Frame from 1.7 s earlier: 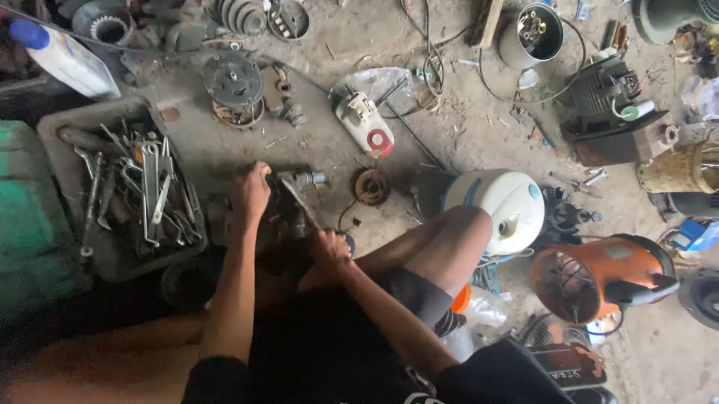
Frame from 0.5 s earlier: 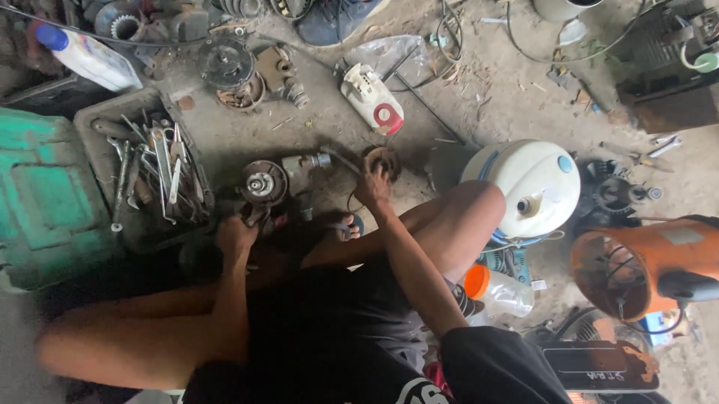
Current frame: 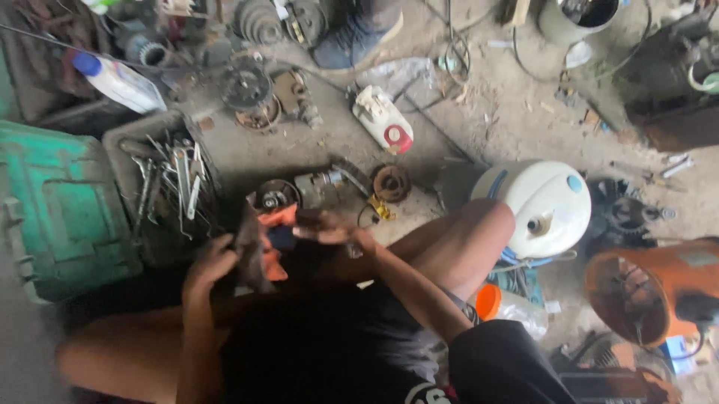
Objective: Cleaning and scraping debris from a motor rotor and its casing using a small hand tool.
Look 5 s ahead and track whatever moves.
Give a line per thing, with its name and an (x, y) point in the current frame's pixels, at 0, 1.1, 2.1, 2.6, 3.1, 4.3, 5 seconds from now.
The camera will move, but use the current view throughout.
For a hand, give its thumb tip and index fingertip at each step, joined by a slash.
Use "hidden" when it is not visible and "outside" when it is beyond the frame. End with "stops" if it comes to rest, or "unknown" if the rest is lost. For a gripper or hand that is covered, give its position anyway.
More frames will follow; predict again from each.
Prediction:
dirty orange rag: (267, 245) (304, 202) (298, 197) (285, 189) (323, 205) (323, 178) (311, 189)
motor rotor with pump casing: (288, 194) (263, 201) (266, 209) (273, 211) (276, 217) (296, 211) (288, 216)
left hand: (240, 252)/(236, 239) (272, 198)/(273, 197) (270, 196)/(268, 195) (278, 200)/(281, 201) (292, 215)/(279, 194) (305, 193)/(282, 178) (292, 192)/(287, 198)
right hand: (312, 239)/(301, 234) (312, 222)/(312, 207) (304, 187)/(293, 183) (304, 223)/(297, 207) (346, 209)/(336, 213) (310, 198)/(324, 168) (304, 185)/(307, 166)

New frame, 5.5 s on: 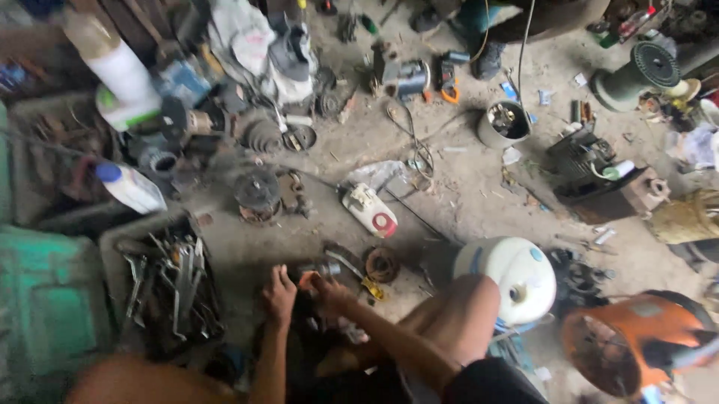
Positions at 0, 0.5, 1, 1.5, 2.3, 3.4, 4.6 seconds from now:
dirty orange rag: (311, 285) (304, 271) (381, 262) (401, 263) (421, 265) (405, 282) (405, 282)
left hand: (284, 271)/(282, 272) (277, 265)/(276, 264) (293, 280)/(298, 279) (339, 311)/(323, 282) (324, 321)/(323, 295) (310, 302)/(313, 303) (315, 289)/(315, 278)
right hand: (321, 302)/(314, 278) (307, 298)/(309, 266) (390, 284)/(387, 255) (400, 262)/(409, 251) (407, 266)/(414, 252) (368, 294)/(371, 271) (372, 273)/(373, 268)

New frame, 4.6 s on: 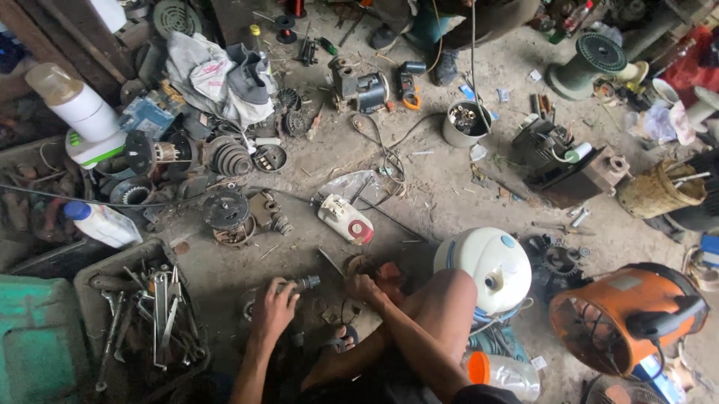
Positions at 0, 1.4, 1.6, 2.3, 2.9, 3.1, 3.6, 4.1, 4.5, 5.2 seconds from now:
curved knife with yellow handle: (342, 274) (323, 295) (329, 284) (309, 283) (293, 283) (286, 272) (286, 271) (294, 291) (290, 282) (294, 292)
motor rotor with pump casing: (270, 303) (274, 307) (273, 296) (268, 286) (267, 283) (265, 278) (266, 278) (262, 283) (264, 281) (263, 287)
left hand: (292, 298)/(292, 287) (270, 301)/(271, 296) (273, 287)/(271, 286) (272, 289)/(268, 283) (269, 289)/(265, 278) stops
right hand: (351, 278)/(352, 273) (329, 315)/(334, 314) (332, 307)/(337, 299) (312, 310)/(322, 295) (303, 298)/(306, 287) (293, 290)/(296, 279) (294, 293)/(295, 281) (304, 308)/(309, 296) (293, 301)/(301, 288) (298, 313)/(306, 300)

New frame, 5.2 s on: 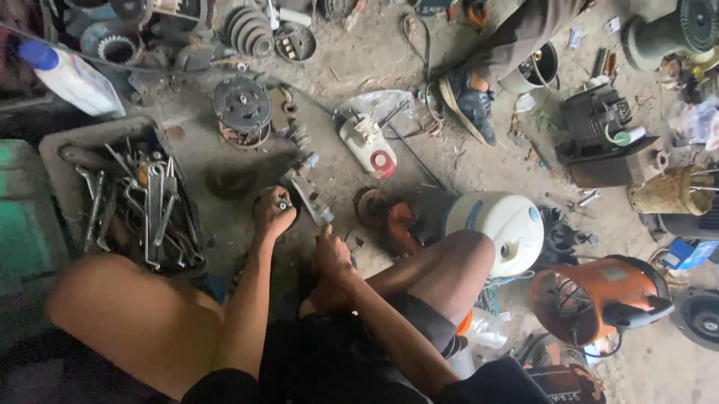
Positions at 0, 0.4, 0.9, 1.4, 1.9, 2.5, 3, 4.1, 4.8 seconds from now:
curved knife with yellow handle: (313, 211) (301, 191) (304, 182) (306, 178) (316, 188) (315, 186) (305, 175) (308, 174) (315, 197)
motor rotor with pump casing: (285, 203) (284, 202) (286, 195) (296, 203) (301, 208) (299, 203) (295, 201) stops
left hand: (287, 204)/(287, 197) (284, 205)/(284, 198) (289, 201)/(287, 194) (298, 213)/(297, 205) (301, 216)/(303, 210) (300, 214)/(300, 206) (299, 211)/(298, 203) (298, 210)/(299, 203) (297, 209)/(294, 200)
right hand: (318, 237)/(326, 224) (306, 217)/(318, 209) (314, 211)/(322, 195) (314, 205)/(323, 195) (328, 218)/(335, 202) (322, 215)/(331, 201) (314, 202)/(325, 186) (319, 203)/(328, 189) (325, 215)/(334, 205)

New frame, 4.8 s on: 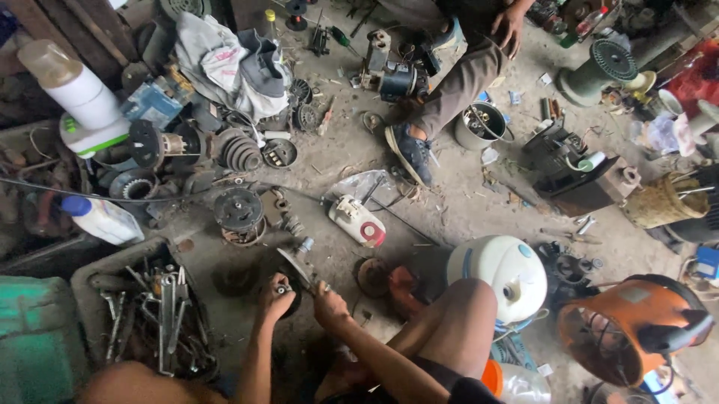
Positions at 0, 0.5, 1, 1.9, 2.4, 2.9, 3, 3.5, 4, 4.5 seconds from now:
curved knife with yellow handle: (307, 279) (294, 259) (294, 270) (296, 266) (309, 282) (307, 292) (294, 272) (306, 276) (320, 294) (320, 298)
right hand: (318, 295)/(325, 283) (306, 275)/(311, 270) (310, 284)/(314, 281) (313, 286)/(314, 278) (320, 304)/(321, 293) (320, 309)/(322, 297) (312, 293)/(312, 283) (319, 298)/(320, 287) (332, 311)/(334, 298) (334, 326)/(339, 305)

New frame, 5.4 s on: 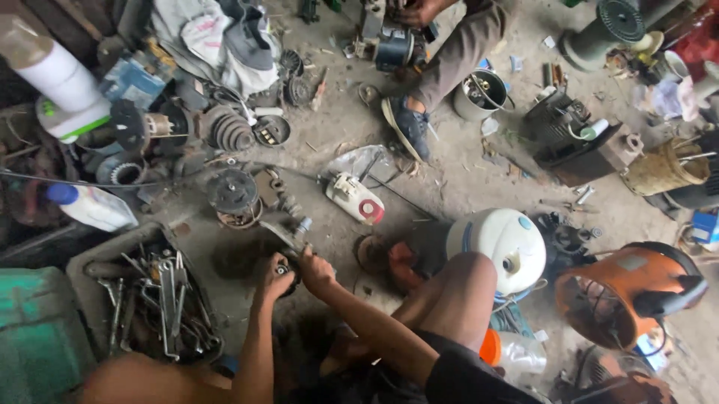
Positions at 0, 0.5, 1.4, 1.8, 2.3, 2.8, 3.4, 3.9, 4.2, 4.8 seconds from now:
curved knife with yellow handle: (292, 245) (291, 255) (297, 260) (309, 286) (294, 266) (282, 243) (282, 242) (287, 237) (329, 285) (357, 255)
left hand: (290, 273)/(286, 264) (276, 271)/(273, 265) (275, 275)/(273, 268) (273, 275)/(271, 268) (274, 272)/(272, 265) (275, 274)/(273, 265) (276, 272)/(272, 265) (289, 271)/(284, 264) (293, 273)/(286, 268) (294, 282)/(282, 271)
right hand: (306, 258)/(310, 252) (308, 277)/(310, 260) (314, 284)/(314, 272) (319, 303)/(326, 287) (316, 294)/(309, 279) (300, 272)/(302, 255) (295, 267)/(300, 247) (303, 260)/(306, 252) (346, 304)/(348, 292) (366, 273)/(372, 259)

